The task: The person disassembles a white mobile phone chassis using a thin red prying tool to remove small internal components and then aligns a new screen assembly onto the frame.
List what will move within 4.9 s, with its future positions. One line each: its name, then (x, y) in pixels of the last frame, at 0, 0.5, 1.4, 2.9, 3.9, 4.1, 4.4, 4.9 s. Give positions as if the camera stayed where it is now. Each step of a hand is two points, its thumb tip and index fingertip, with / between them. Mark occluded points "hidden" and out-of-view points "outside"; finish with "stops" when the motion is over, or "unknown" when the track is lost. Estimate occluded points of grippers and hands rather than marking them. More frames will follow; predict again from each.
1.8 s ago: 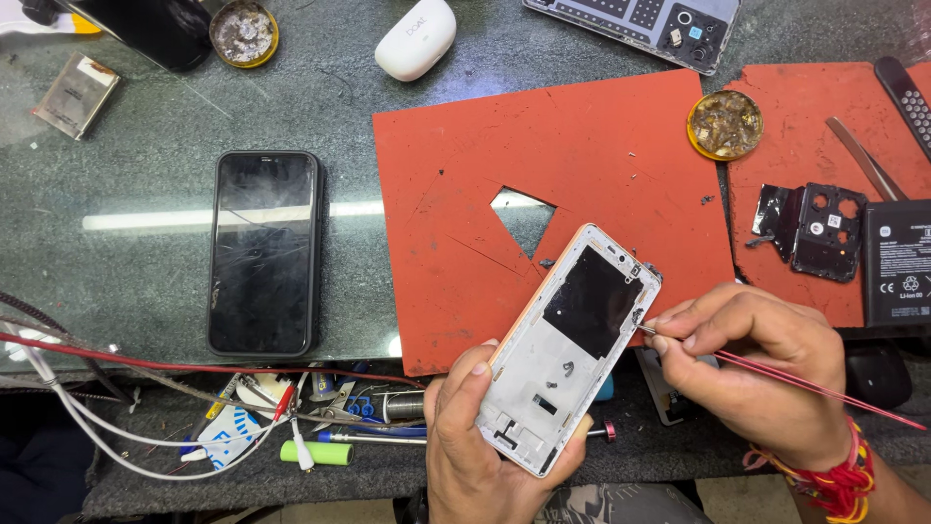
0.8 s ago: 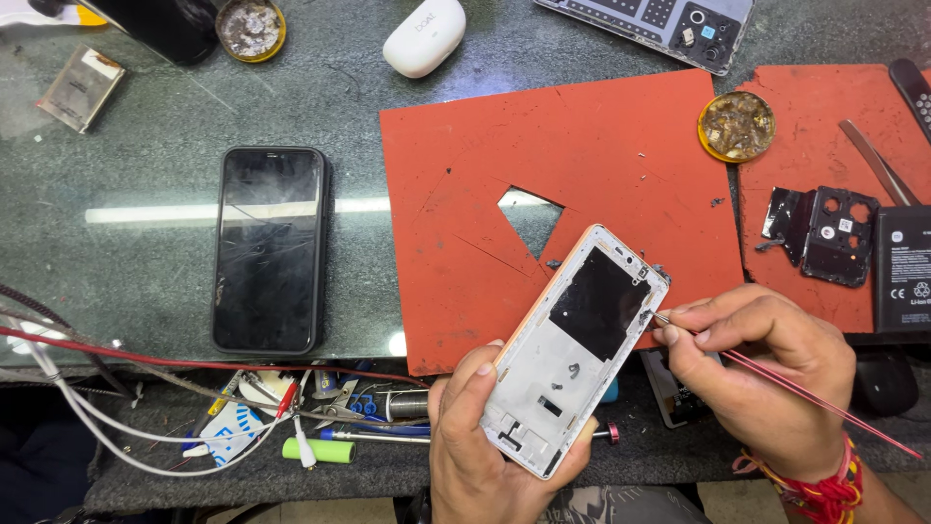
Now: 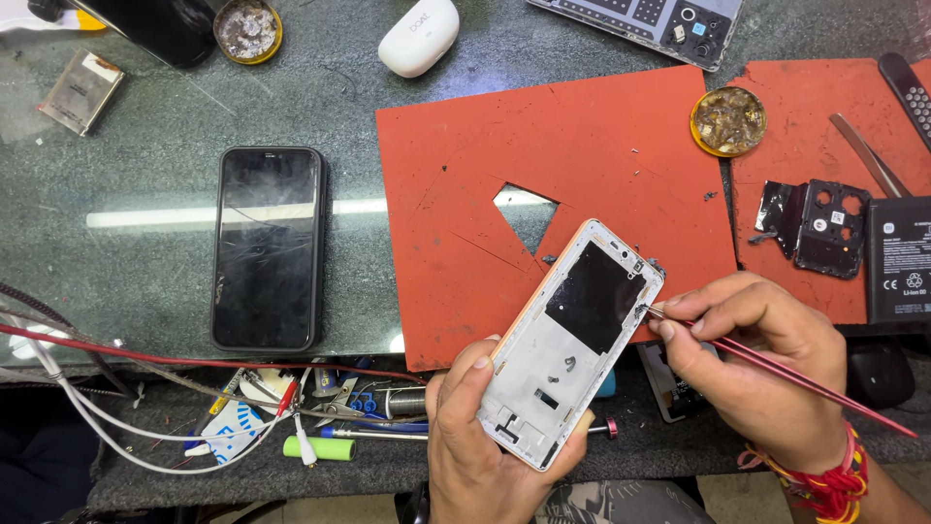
white phone chassis: (566, 345) (566, 344) (550, 355) stops
red tweezers: (783, 371) (750, 399) (741, 488) (776, 385) (704, 317) stops
left hand: (579, 428)/(486, 363) (582, 427)/(486, 364) (572, 433)/(464, 372) (571, 432)/(468, 372) (577, 432)/(464, 346) stops
right hand: (676, 330)/(697, 332) (659, 323)/(691, 341) (709, 391)/(714, 383) (715, 311)/(720, 313) (631, 275)/(652, 274) stops

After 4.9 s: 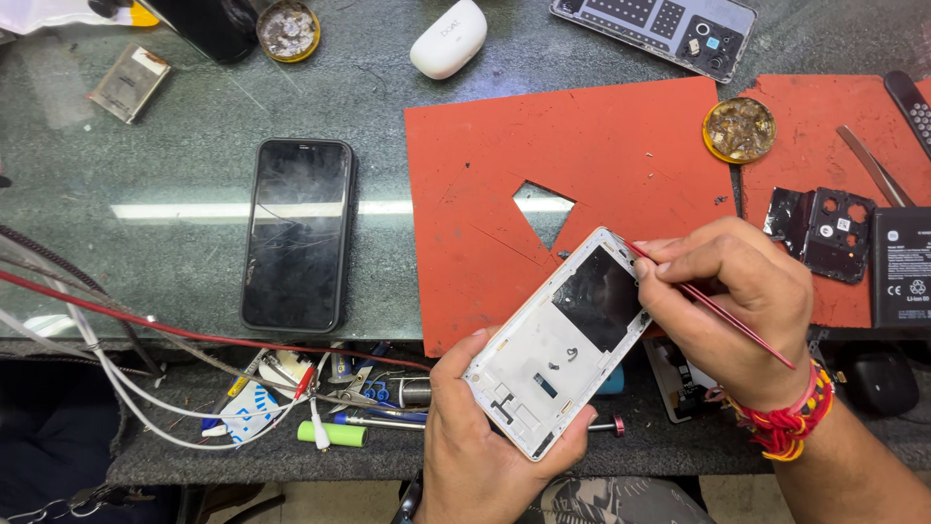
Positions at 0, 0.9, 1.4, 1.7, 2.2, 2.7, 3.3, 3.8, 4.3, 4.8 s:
white phone chassis: (561, 342) (559, 342) (567, 342) (566, 340) (506, 308) (517, 300) (519, 300) stops
red tweezers: (710, 304) (713, 291) (748, 406) (781, 428) (811, 426) (633, 485) (664, 445) (662, 425) (653, 403) (618, 480)
left hand: (585, 421)/(479, 333) (581, 420)/(474, 331) (583, 420)/(476, 331) (583, 420)/(478, 335) (554, 378)/(439, 347) (561, 371)/(456, 352) (559, 378)/(454, 353) (560, 380)/(454, 355) (562, 384)/(459, 356) (562, 376)/(460, 355)
right hand: (643, 269)/(666, 273) (639, 266)/(667, 263) (701, 362)/(724, 369) (730, 386)/(748, 386) (836, 389)/(758, 389) (572, 458)/(605, 471) (593, 426)/(628, 438) (594, 420)/(625, 428) (593, 417)/(624, 412) (572, 418)/(564, 385)

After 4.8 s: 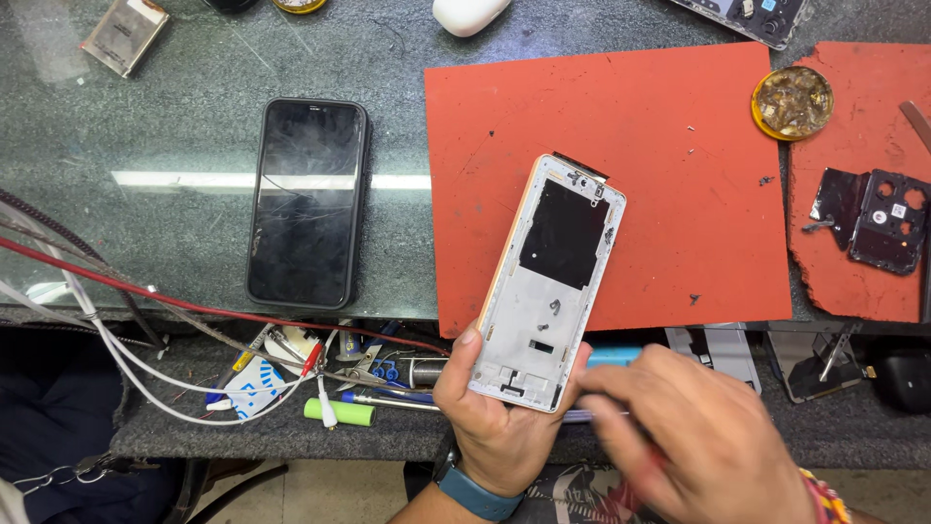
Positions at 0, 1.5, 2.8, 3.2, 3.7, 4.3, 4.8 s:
red tweezers: (640, 473) (728, 385) (689, 381) (692, 380) (686, 377) (688, 377) (700, 405)
right hand: (593, 406)/(586, 372) (704, 350)/(645, 392) (612, 393)/(647, 395) (616, 394)/(650, 395) (614, 393)/(652, 395) (611, 391)/(647, 388) (618, 404)/(649, 408)

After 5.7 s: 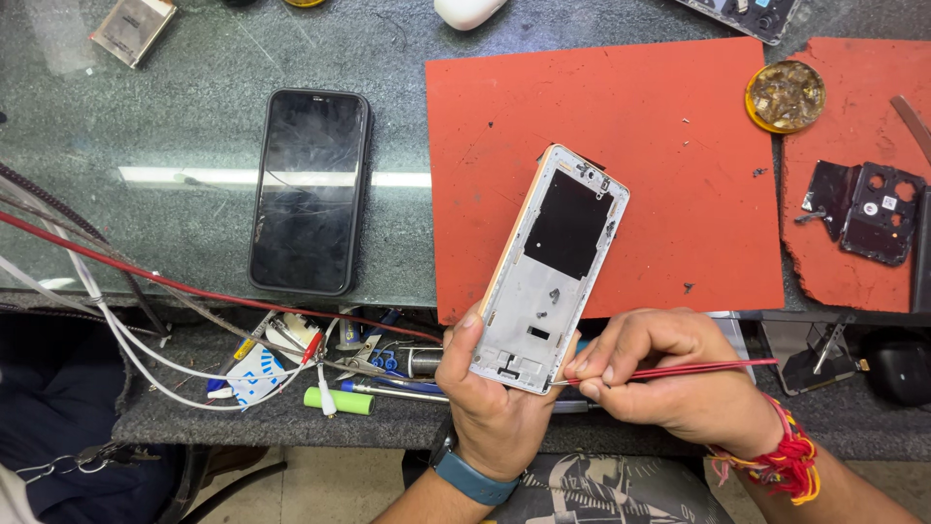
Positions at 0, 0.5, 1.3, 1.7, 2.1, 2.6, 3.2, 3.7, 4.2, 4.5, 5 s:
white phone chassis: (550, 269) (546, 270) (545, 271) (547, 270) (547, 268) (549, 270) (549, 270) (545, 268) (523, 275) (533, 275) (563, 286)
red tweezers: (666, 371) (649, 462) (581, 463) (636, 450) (604, 467) (662, 443) (686, 420) (733, 466) (681, 450) (789, 435) (674, 156)
left hand: (572, 357)/(477, 322) (567, 348)/(473, 321) (567, 353)/(479, 325) (570, 351)/(473, 323) (566, 346)/(474, 318) (575, 355)/(480, 323) (575, 350)/(472, 319) (567, 344)/(471, 315) (564, 355)/(451, 317) (567, 353)/(457, 311) (580, 366)/(488, 324)
right hand: (597, 390)/(626, 388) (575, 405)/(574, 375) (551, 391)/(565, 379) (567, 389)/(574, 369) (556, 393)/(557, 370) (573, 393)/(578, 380) (590, 415)/(608, 416) (623, 491)/(645, 479) (606, 440)/(609, 407) (696, 347)/(677, 336) (615, 189)/(612, 178)

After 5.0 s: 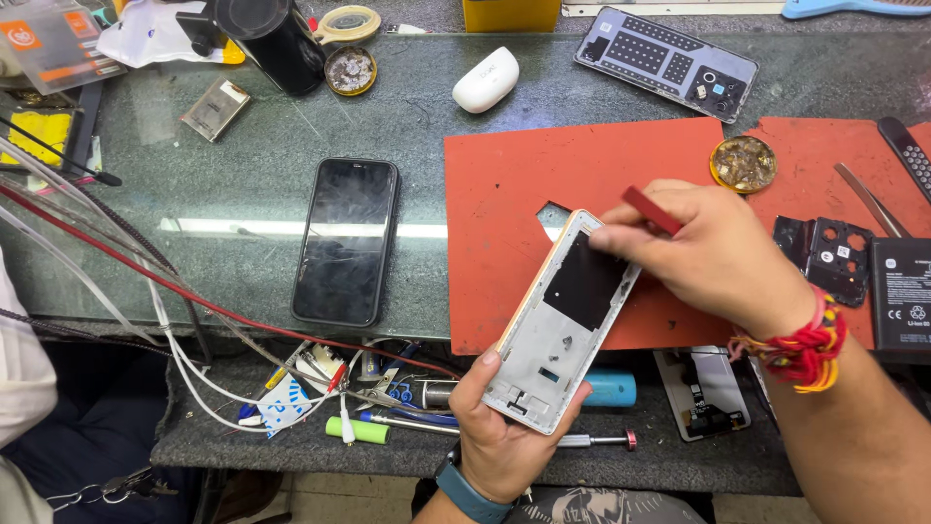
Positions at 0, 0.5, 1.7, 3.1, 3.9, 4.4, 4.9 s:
white phone chassis: (563, 322) (558, 321) (567, 331) (548, 461) (532, 455) (517, 476) (528, 479)
red tweezers: (650, 213) (753, 231) (731, 440) (667, 474) (695, 437) (597, 416) (587, 421)
left hand: (582, 397)/(497, 351) (580, 398)/(496, 355) (583, 394)/(500, 392) (453, 422)/(552, 385) (441, 414)/(537, 379) (447, 478)/(513, 383) (489, 483)/(526, 400)
right hand: (603, 239)/(601, 230) (676, 228)/(677, 204) (604, 406)/(604, 366) (588, 444)/(597, 416) (633, 436)/(641, 423) (628, 452)/(628, 417) (660, 408)/(723, 362)

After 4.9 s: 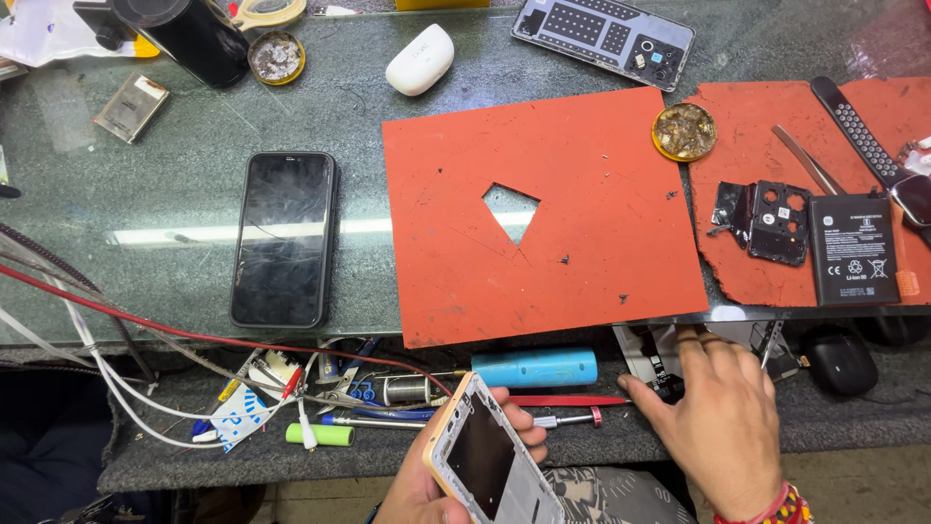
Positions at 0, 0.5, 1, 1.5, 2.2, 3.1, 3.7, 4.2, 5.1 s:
white phone chassis: (495, 469) (490, 465) (508, 472) (484, 464) (450, 443) (458, 440) (490, 461) (481, 466) (482, 462)
new phone screen assembly: (658, 361) (662, 363) (633, 422) (568, 429) (625, 385) (566, 445) (560, 437) (551, 466) (536, 468)
left hand: (450, 477)/(494, 390) (442, 481)/(491, 385) (464, 492)/(507, 372) (443, 493)/(488, 389) (381, 454)/(446, 338) (391, 449)/(436, 334) (458, 481)/(469, 368) (453, 503)/(459, 375) (451, 474)/(454, 369)
right hand: (629, 386)/(687, 336) (661, 392)/(699, 323) (657, 492)/(663, 396) (632, 444)/(615, 388) (690, 403)/(622, 364) (663, 468)/(610, 421) (620, 496)/(584, 406) outside/(582, 424) outside/(571, 428)

